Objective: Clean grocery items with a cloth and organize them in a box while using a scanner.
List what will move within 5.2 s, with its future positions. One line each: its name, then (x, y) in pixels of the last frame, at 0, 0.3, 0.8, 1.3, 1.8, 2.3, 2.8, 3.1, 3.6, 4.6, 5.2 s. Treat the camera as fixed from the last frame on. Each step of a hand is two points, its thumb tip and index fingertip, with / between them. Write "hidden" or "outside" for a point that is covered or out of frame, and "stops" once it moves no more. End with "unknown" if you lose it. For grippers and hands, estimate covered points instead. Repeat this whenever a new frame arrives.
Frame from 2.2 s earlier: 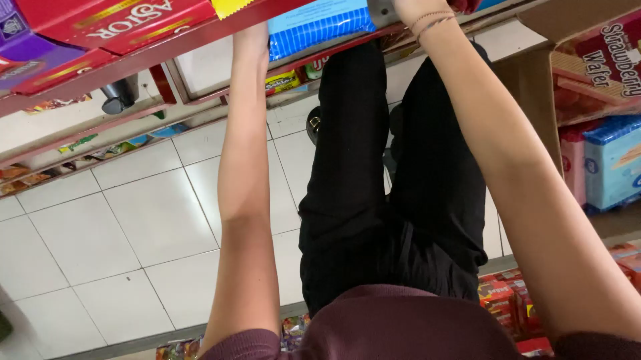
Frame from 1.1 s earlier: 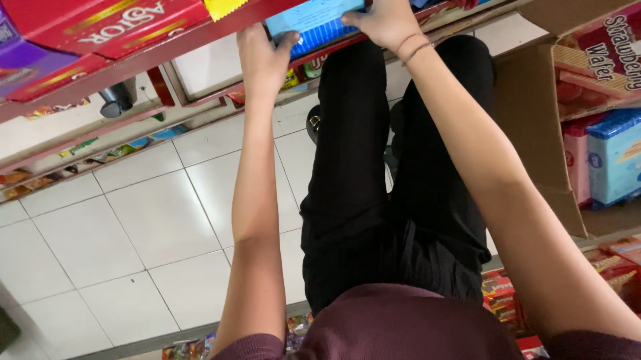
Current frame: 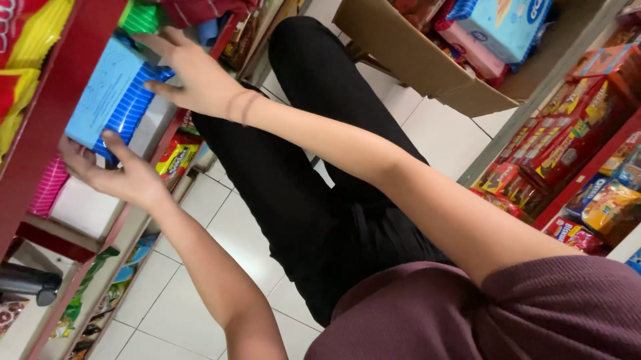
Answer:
light blue wafer pack: (504, 22) (504, 22) outside outside outside (390, 72) (273, 181) (267, 165) (266, 166) (337, 116) (329, 121)
black barcode scanner: (28, 283) (28, 283) (28, 283) (28, 283) (28, 283) (28, 283) (28, 283) (28, 283) (105, 286) (303, 295) (337, 214)
left hand: (106, 129)/(65, 134) (99, 152)/(55, 152) (135, 186)/(98, 182) (191, 147)/(164, 136) (279, 113)/(265, 91) (394, 184)/(358, 141) (318, 248)/(323, 234) (72, 284)/(18, 308) unknown
right hand: (155, 86)/(138, 33) (382, 16)/outside outside/(483, 5) (487, 6)/(493, 9) outside/(522, 2) (429, 111)/(412, 67) (319, 191)/(292, 153) (336, 176)/(293, 144) (340, 179)/(298, 153) (383, 134)/(354, 106) (378, 146)/(364, 106)

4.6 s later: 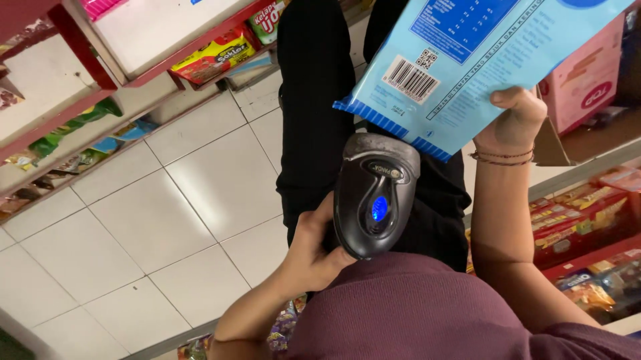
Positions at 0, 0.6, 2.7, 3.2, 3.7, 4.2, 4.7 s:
light blue wafer pack: (486, 50) (495, 38) outside outside outside outside outside
black barcode scanner: (371, 200) (393, 166) (395, 175) stops
left hand: (361, 249)/(364, 200) (381, 189)/(376, 145) (247, 3)/outside (244, 4)/outside (249, 19)/outside (251, 23)/outside (262, 42)/outside
right hand: (500, 99)/(490, 59) (503, 101)/(517, 52) outside outside outside (298, 1)/outside (483, 9)/outside

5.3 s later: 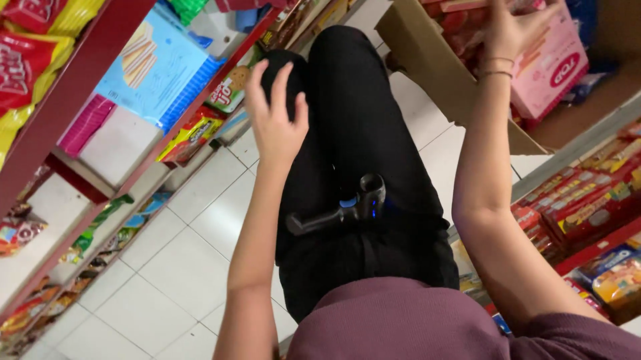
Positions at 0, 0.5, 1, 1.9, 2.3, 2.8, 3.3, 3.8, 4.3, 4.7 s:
maroon strawberry wafer pack: (476, 12) outside (538, 1) (556, 65) (542, 91) (435, 157) (444, 168) (430, 145) (419, 147) (430, 166)
blue cloth: (246, 19) hidden hidden outside outside (381, 168) (351, 206) (306, 199) (326, 195) (373, 165)
red cloth with white stripes: (250, 4) hidden hidden hidden hidden (565, 103) stops
right hand: outside outside (580, 22)/(617, 8) (603, 80)/(586, 58) (557, 107)/(572, 96) (462, 179)/(471, 125) (463, 199)/(478, 141) (468, 177)/(492, 141) (465, 170)/(469, 142) (449, 187)/(449, 141)

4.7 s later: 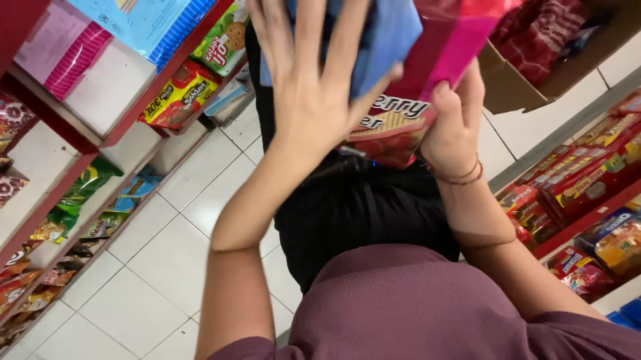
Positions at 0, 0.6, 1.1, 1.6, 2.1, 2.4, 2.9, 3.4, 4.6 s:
maroon strawberry wafer pack: (426, 75) (430, 44) (469, 76) (418, 82) (396, 101) (462, 63) (408, 72) (464, 20) (450, 28)
blue cloth: (371, 42) (385, 139) (310, 101) (269, 104) (292, 100) (334, 134) (317, 1) (364, 126) (443, 105)
left hand: (392, 72)/(369, 13) (394, 164)/(413, 147) (323, 97)/(333, 84) (320, 126)/(284, 46) (331, 117)/(282, 57) (341, 151)/(355, 113) (399, 36)/outside (378, 173)/(403, 137) (449, 121)/(496, 92)
right hand: (446, 77)/(445, 32) (544, 45)/(517, 5) (530, 105)/(493, 56) (463, 97)/(497, 38) (440, 112)/(461, 51) (522, 61)/(531, 18) (438, 77)/(487, 7) (537, 22)/outside (571, 45)/outside

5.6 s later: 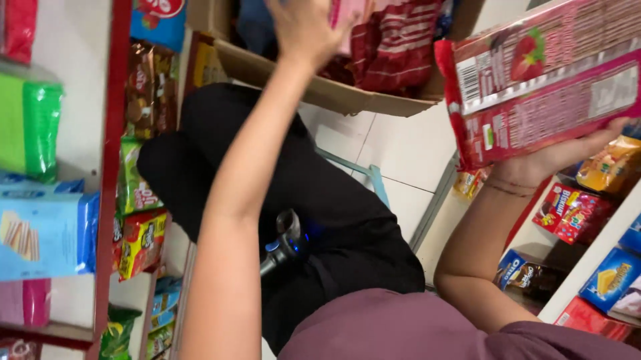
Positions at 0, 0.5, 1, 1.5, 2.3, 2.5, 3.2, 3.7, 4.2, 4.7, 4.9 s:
maroon strawberry wafer pack: (546, 85) (548, 89) (392, 105) (351, 136) (356, 133) (315, 154) (328, 141) (310, 182) (317, 135) (338, 179) (339, 156)
red cloth with white stripes: (396, 45) (415, 38) (306, 121) (235, 276) (155, 330) (191, 305) (236, 299) (123, 285) (175, 293) (236, 290) (266, 288)
right hand: (626, 125)/(606, 68) outside (454, 129)/(472, 85) (364, 174)/(384, 115) (442, 156)/(401, 102) (415, 130)/(363, 75) (368, 194)/(354, 172) (359, 152)/(340, 150) (346, 147)/(352, 114) (358, 154)/(309, 105) (421, 178)/(375, 106)

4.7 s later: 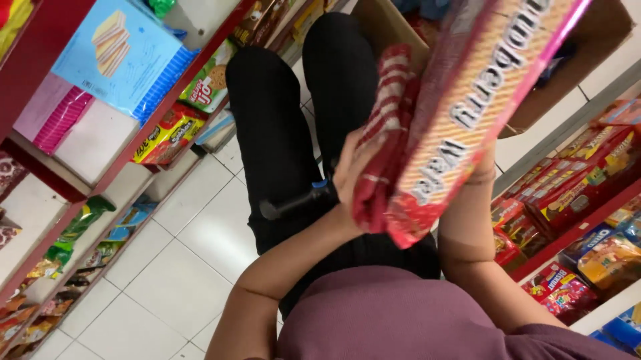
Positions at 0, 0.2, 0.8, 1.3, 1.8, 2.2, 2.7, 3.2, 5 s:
black barcode scanner: (306, 201) (306, 201) (306, 201) (306, 201) (306, 201) (321, 183) (352, 260) (330, 228) (309, 197)
maroon strawberry wafer pack: (476, 110) (490, 89) (480, 126) (543, 124) (588, 92) (536, 77) (491, 101) (507, 85) outside
red cloth with white stripes: (386, 140) (412, 148) (475, 30) outside outside stops
left hand: (411, 174)/(389, 133) (422, 182)/(425, 152) (461, 119)/(497, 37) outside (350, 141)/(339, 88) (317, 210)/(306, 164) (352, 300)/(353, 253) (340, 272)/(333, 220) outside
right hand: (519, 88)/(476, 39) (568, 128)/(531, 66) (492, 173)/(497, 108) (569, 173)/(569, 128) (612, 152)/(615, 98) (578, 127)/(579, 83) (571, 124)/(567, 86) (589, 135)/(589, 124) unknown

